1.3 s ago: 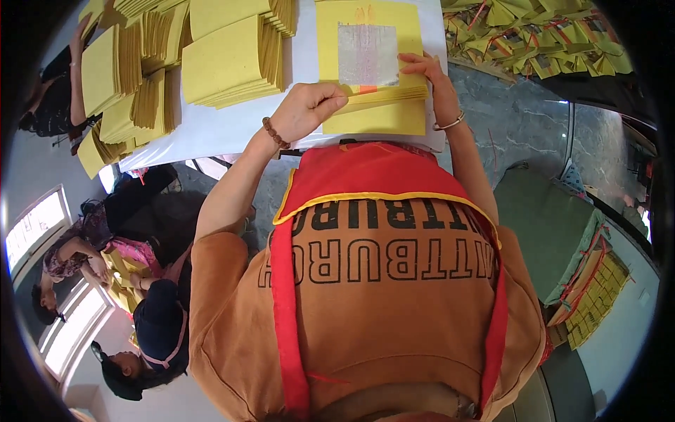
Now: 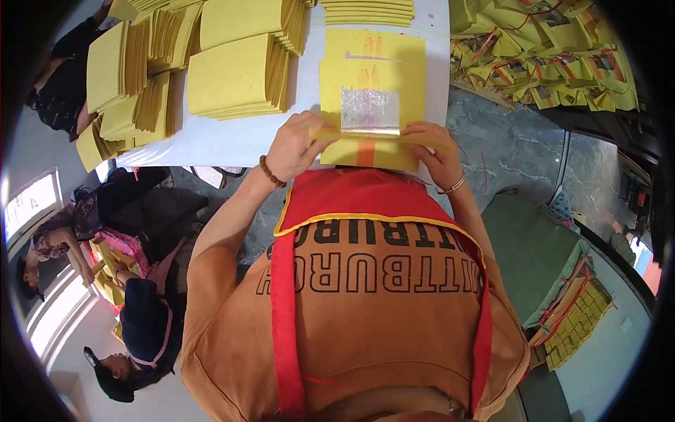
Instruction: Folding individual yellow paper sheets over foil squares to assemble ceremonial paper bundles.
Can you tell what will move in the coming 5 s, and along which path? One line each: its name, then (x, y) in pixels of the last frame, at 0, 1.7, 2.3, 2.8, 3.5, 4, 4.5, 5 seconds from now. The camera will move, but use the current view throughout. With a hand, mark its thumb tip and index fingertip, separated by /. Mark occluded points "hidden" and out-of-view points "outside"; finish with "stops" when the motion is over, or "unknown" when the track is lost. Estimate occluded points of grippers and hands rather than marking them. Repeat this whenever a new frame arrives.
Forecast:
yellow foil-square paper bundle: (371, 111) (372, 99) (368, 95) (372, 95) (370, 88) (379, 34) outside outside
stack of folded yellow paper bundles: (367, 11) (367, 11) (367, 11) (367, 11) (367, 11) (367, 11) (367, 11) outside
left hand: (329, 139)/(334, 131) (386, 127)/(386, 89) (365, 116)/(375, 81) (371, 134)/(371, 80) (359, 116)/(372, 88) (340, 53)/(360, 24) outside (368, 8)/outside
right hand: (411, 152)/(402, 140) (412, 114)/(421, 90) (365, 116)/(379, 76) (366, 117)/(376, 78) (437, 81)/(434, 63) (426, 106)/(424, 99) (431, 28)/(426, 27) outside

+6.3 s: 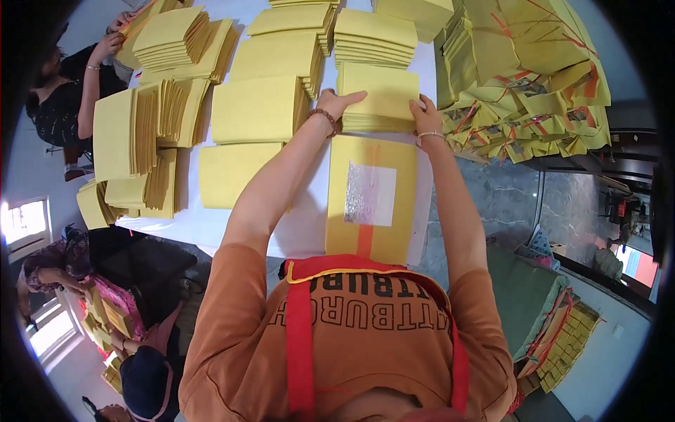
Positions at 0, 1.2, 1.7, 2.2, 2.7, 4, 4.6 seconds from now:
stack of folded yellow paper bundles: (379, 100) (406, 96) (416, 74) (427, 72) (407, 87) (418, 67) (382, 84)
left hand: (367, 94)/(347, 94) (380, 118)/(361, 70) (359, 63)/(363, 55) (428, 95)/(390, 45) (399, 107)/(378, 50) (407, 91)/(401, 8) (363, 72)/(336, 67)
right hand: (408, 100)/(418, 97) (413, 129)/(433, 84) (427, 114)/(430, 96) (432, 113)/(428, 98) (397, 126)/(408, 87) (417, 89)/(424, 56) (422, 88)/(420, 79)

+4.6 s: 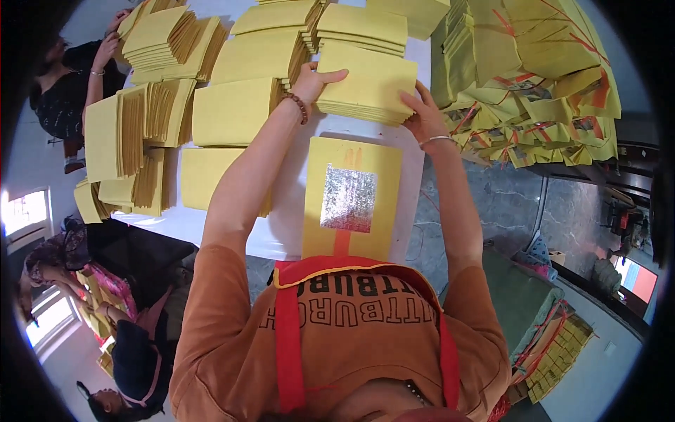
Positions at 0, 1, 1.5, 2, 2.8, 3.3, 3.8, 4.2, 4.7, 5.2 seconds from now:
stack of folded yellow paper bundles: (366, 84) (354, 88) (351, 88) (354, 88) (352, 87) (352, 87) hidden hidden hidden hidden
left hand: (347, 72)/(322, 65) (336, 82)/(307, 55) (357, 121)/(366, 85) (349, 121)/(367, 86) (320, 227)/(316, 193) (317, 198)/(308, 175) (318, 201)/(307, 176) (326, 260)/(333, 232) (322, 259)/(332, 239) (325, 257)/(324, 252)
right hand: (409, 88)/(410, 78) (380, 92)/(387, 83) (379, 92)/(388, 81) (368, 103)/(371, 81) (405, 117)/(410, 92) (403, 197)/(396, 174) (377, 219)/(384, 198) (365, 233)/(364, 221) (373, 225)/(368, 216) (373, 224)/(368, 217)

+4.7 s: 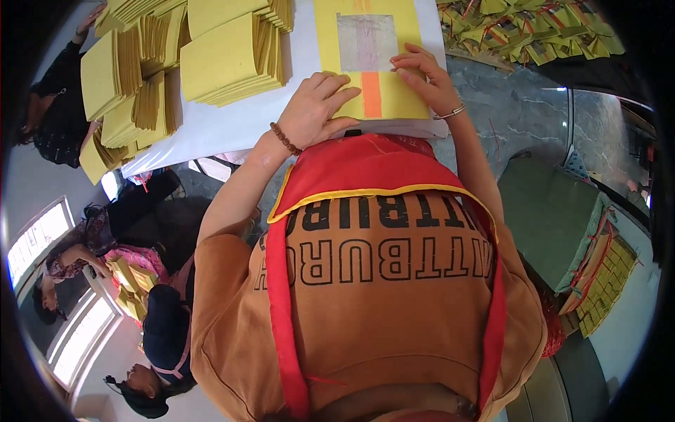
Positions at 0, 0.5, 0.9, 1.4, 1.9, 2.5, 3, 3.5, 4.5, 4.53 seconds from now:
left hand: (352, 118)/(358, 88) (354, 110)/(352, 105) (352, 111)/(348, 107) (348, 94)/(345, 97) (345, 91)/(345, 95) (345, 93)/(346, 96) (350, 115)/(379, 96) (357, 118)/(376, 77) (352, 118)/(373, 78) (351, 118)/(373, 78)
right hand: (402, 76)/(395, 67) (402, 74)/(395, 67) (404, 71)/(395, 66) (432, 66)/(398, 59) (400, 95)/(391, 64) (400, 90)/(392, 64) (404, 90)/(393, 65) (405, 92)/(393, 64) stops

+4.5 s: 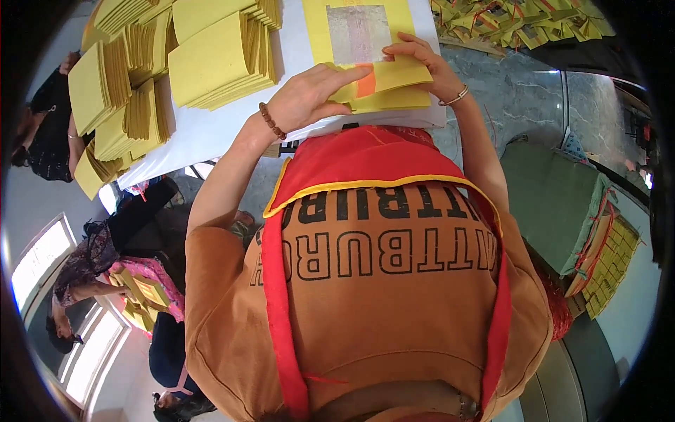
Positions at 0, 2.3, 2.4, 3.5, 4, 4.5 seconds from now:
yellow foil-square paper bundle: (360, 42) (358, 33) (360, 34) (362, 42) (367, 62) (366, 47)
left hand: (348, 112)/(369, 70) (345, 88)/(364, 61) (346, 90)/(365, 64) (313, 78)/(333, 54) (327, 98)/(334, 81) (323, 64)/(321, 60)
right hand: (404, 85)/(387, 53) (399, 82)/(421, 30) (397, 80)/(417, 28) (402, 68)/(395, 47) (413, 94)/(407, 78) (410, 56)/(408, 47)

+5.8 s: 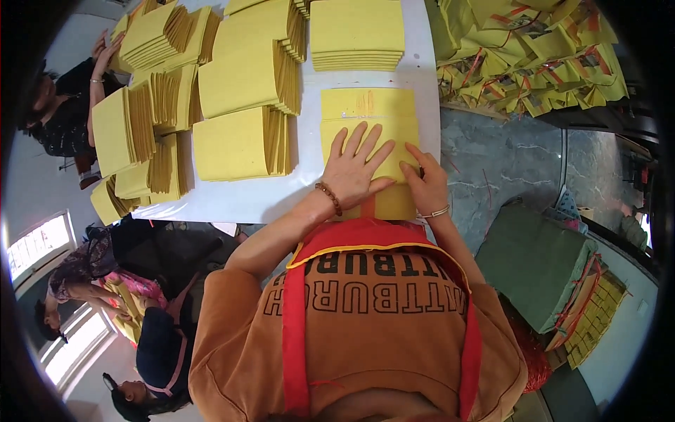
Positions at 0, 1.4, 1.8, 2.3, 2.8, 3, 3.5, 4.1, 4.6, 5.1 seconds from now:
yellow foil-square paper bundle: (370, 151) (368, 148) (375, 76) (358, 23) (356, 26) (357, 25) (357, 23) (353, 20) stops
left hand: (390, 179)/(392, 141) (361, 176)/(377, 150) (339, 95)/(366, 66) (347, 42)/(361, 24) (356, 55)/(358, 26) (354, 51)/(356, 27) (353, 45)/(354, 26) (349, 45)/(350, 27) (348, 46)/(350, 26) (352, 50)/(352, 29)
right hand: (404, 167)/(407, 145) (405, 147)/(407, 114) (465, 143)/(453, 126) (435, 150)/(422, 139) (435, 146)/(424, 138) (433, 146)/(423, 138) (418, 86)/(410, 78) (388, 68)/(383, 56) (392, 60)/(385, 50) (394, 69)/(388, 55)

